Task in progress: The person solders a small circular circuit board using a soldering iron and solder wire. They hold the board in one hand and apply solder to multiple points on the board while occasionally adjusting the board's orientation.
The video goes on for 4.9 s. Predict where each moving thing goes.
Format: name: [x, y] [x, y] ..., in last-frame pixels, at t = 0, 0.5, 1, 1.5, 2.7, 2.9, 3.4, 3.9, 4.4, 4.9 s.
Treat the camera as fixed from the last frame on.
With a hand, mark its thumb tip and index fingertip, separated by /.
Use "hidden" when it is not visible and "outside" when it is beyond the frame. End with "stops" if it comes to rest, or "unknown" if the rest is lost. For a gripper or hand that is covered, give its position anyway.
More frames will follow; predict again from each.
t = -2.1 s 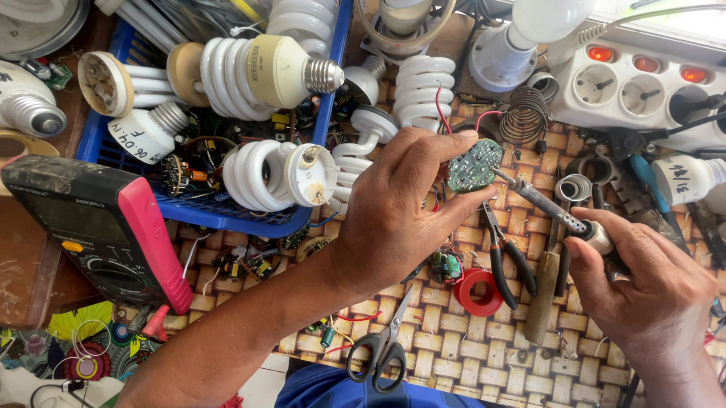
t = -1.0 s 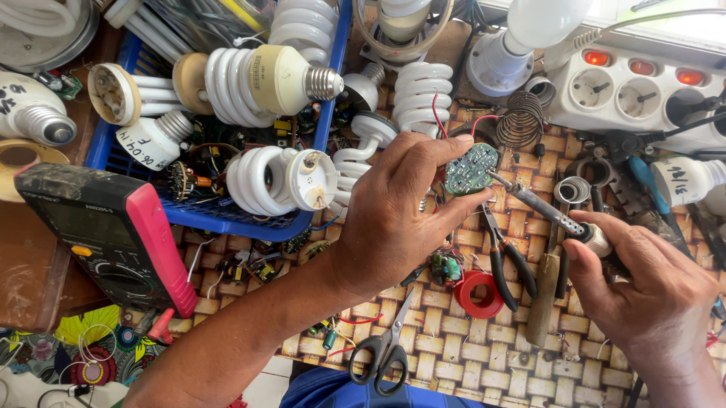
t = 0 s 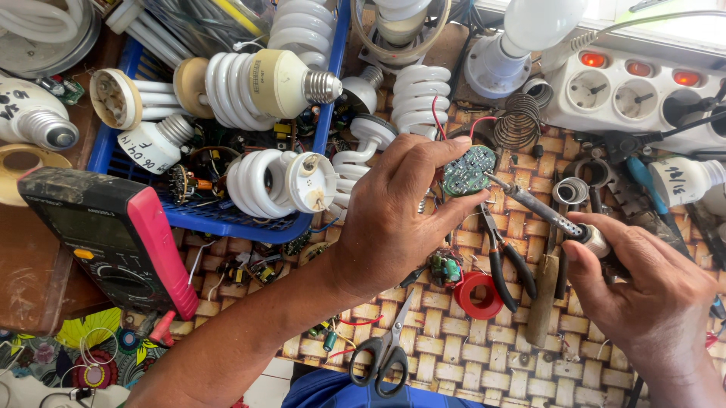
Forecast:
soldering iron: [565, 224] [586, 225] [578, 223] [578, 225] [570, 225] stops
left hand: [487, 195]/[461, 148] [487, 196]/[464, 148] [486, 196]/[465, 142] [482, 187]/[462, 139] [482, 191]/[476, 147] stops
right hand: [574, 238]/[579, 219] [590, 241]/[595, 218] [578, 244]/[586, 219] [578, 247]/[587, 218] [570, 242]/[581, 218] [569, 241]/[579, 218] [569, 237]/[574, 216] [569, 242]/[574, 219] stops

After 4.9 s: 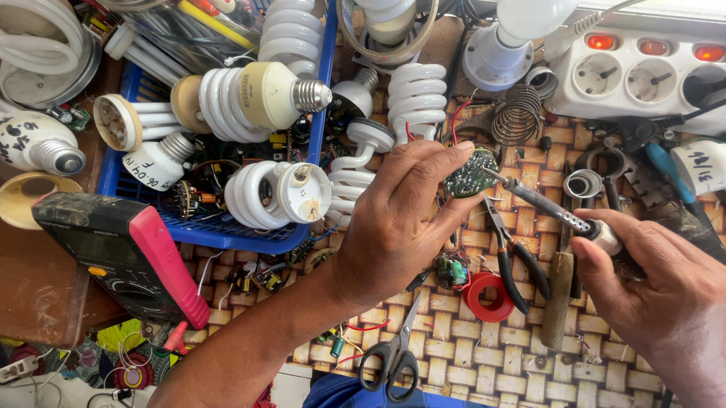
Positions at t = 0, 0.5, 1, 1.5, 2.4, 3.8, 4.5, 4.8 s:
soldering iron: [574, 221] [593, 221] stops
left hand: [480, 190]/[467, 151] [475, 191]/[462, 147] [451, 180]/[468, 135] [446, 184]/[471, 133] [452, 185]/[473, 141] [455, 187]/[477, 144] [449, 187]/[478, 143] [449, 188]/[477, 145]
right hand: [581, 238]/[583, 216] [594, 240]/[599, 214] stops

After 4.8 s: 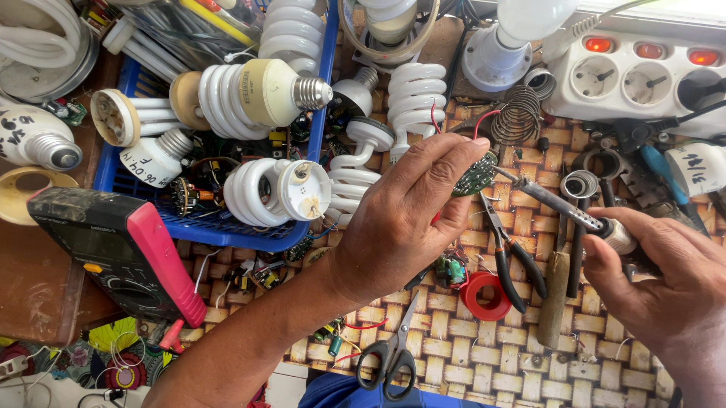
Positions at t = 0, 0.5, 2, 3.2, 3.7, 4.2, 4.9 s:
left hand: [449, 188]/[478, 145] [452, 187]/[478, 146] [453, 187]/[480, 150] [454, 183]/[478, 144] [482, 204]/[469, 152] [475, 202]/[473, 151] [465, 192]/[474, 140]
right hand: [586, 236]/[595, 216] [587, 235]/[596, 213] [587, 234]/[598, 216] [582, 248]/[591, 225] [580, 246]/[593, 218] [581, 249]/[593, 218] [581, 252]/[593, 218]

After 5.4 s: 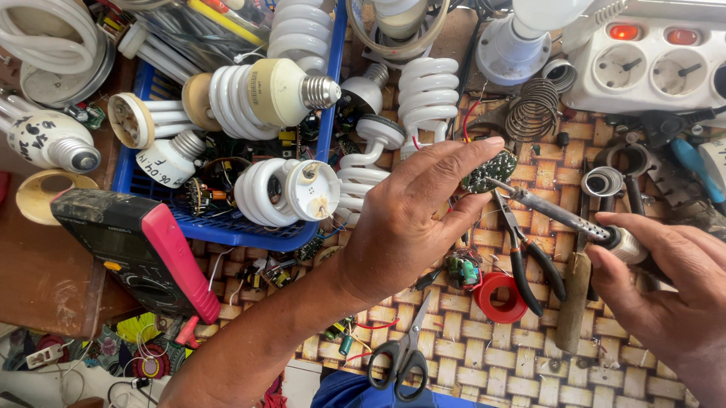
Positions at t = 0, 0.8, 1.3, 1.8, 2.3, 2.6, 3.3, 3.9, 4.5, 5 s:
left hand: [481, 192]/[492, 145] [486, 196]/[496, 150] [489, 205]/[491, 152] [483, 201]/[496, 156] [487, 202]/[497, 155] [487, 201]/[498, 157] [491, 205]/[494, 154] [485, 207]/[492, 156] [480, 204]/[498, 156] [470, 202]/[497, 155]

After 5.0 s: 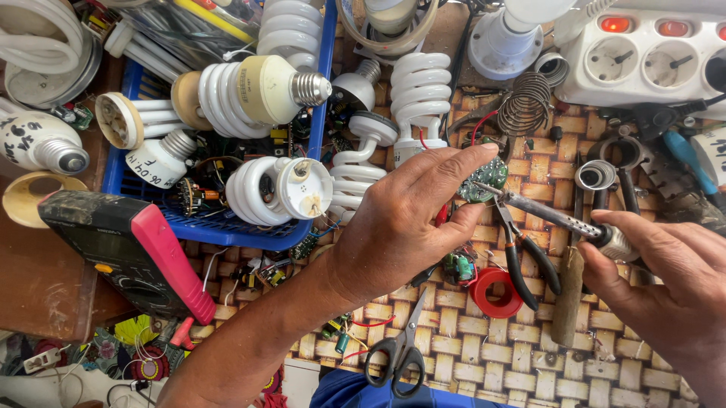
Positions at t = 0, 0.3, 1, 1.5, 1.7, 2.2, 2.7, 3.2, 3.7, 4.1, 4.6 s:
left hand: [462, 197]/[488, 149] [465, 197]/[488, 148] [469, 195]/[486, 148] [468, 196]/[486, 146] [472, 197]/[485, 147] [463, 200]/[492, 154] [463, 205]/[497, 153] [470, 198]/[490, 151] [483, 203]/[488, 150] [487, 209]/[482, 151] [491, 213]/[479, 157]

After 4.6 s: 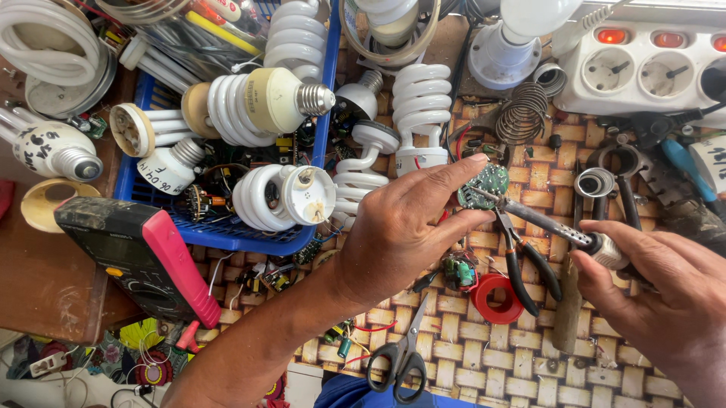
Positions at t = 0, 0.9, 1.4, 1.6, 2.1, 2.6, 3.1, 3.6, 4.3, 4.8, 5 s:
small round green circuit board: [483, 186] [483, 185] [481, 182] [481, 180] [471, 171] [475, 158] [469, 167] [486, 183] [486, 192] [495, 200] [501, 206]
soldering iron: [574, 236] [572, 235] [590, 232] [594, 229] [616, 218] [592, 214] [574, 219] [572, 211] [559, 215] [551, 214] [550, 216]
left hand: [489, 219]/[477, 164] [488, 216]/[478, 163] [487, 211]/[479, 154] [488, 212]/[480, 151] [487, 205]/[468, 140] [455, 176]/[472, 148] [438, 160]/[469, 188] [458, 171]/[502, 195] [458, 176]/[485, 211] [469, 190]/[505, 219] [477, 207]/[507, 216]
right hand: [577, 249]/[591, 226] [577, 249]/[587, 223] [590, 253]/[596, 226] [591, 252]/[601, 221] [604, 247]/[622, 211] [600, 244]/[623, 213] [583, 241]/[606, 219] [578, 235]/[597, 212] [565, 234]/[586, 216] [561, 231]/[579, 212] [560, 236]/[576, 217]

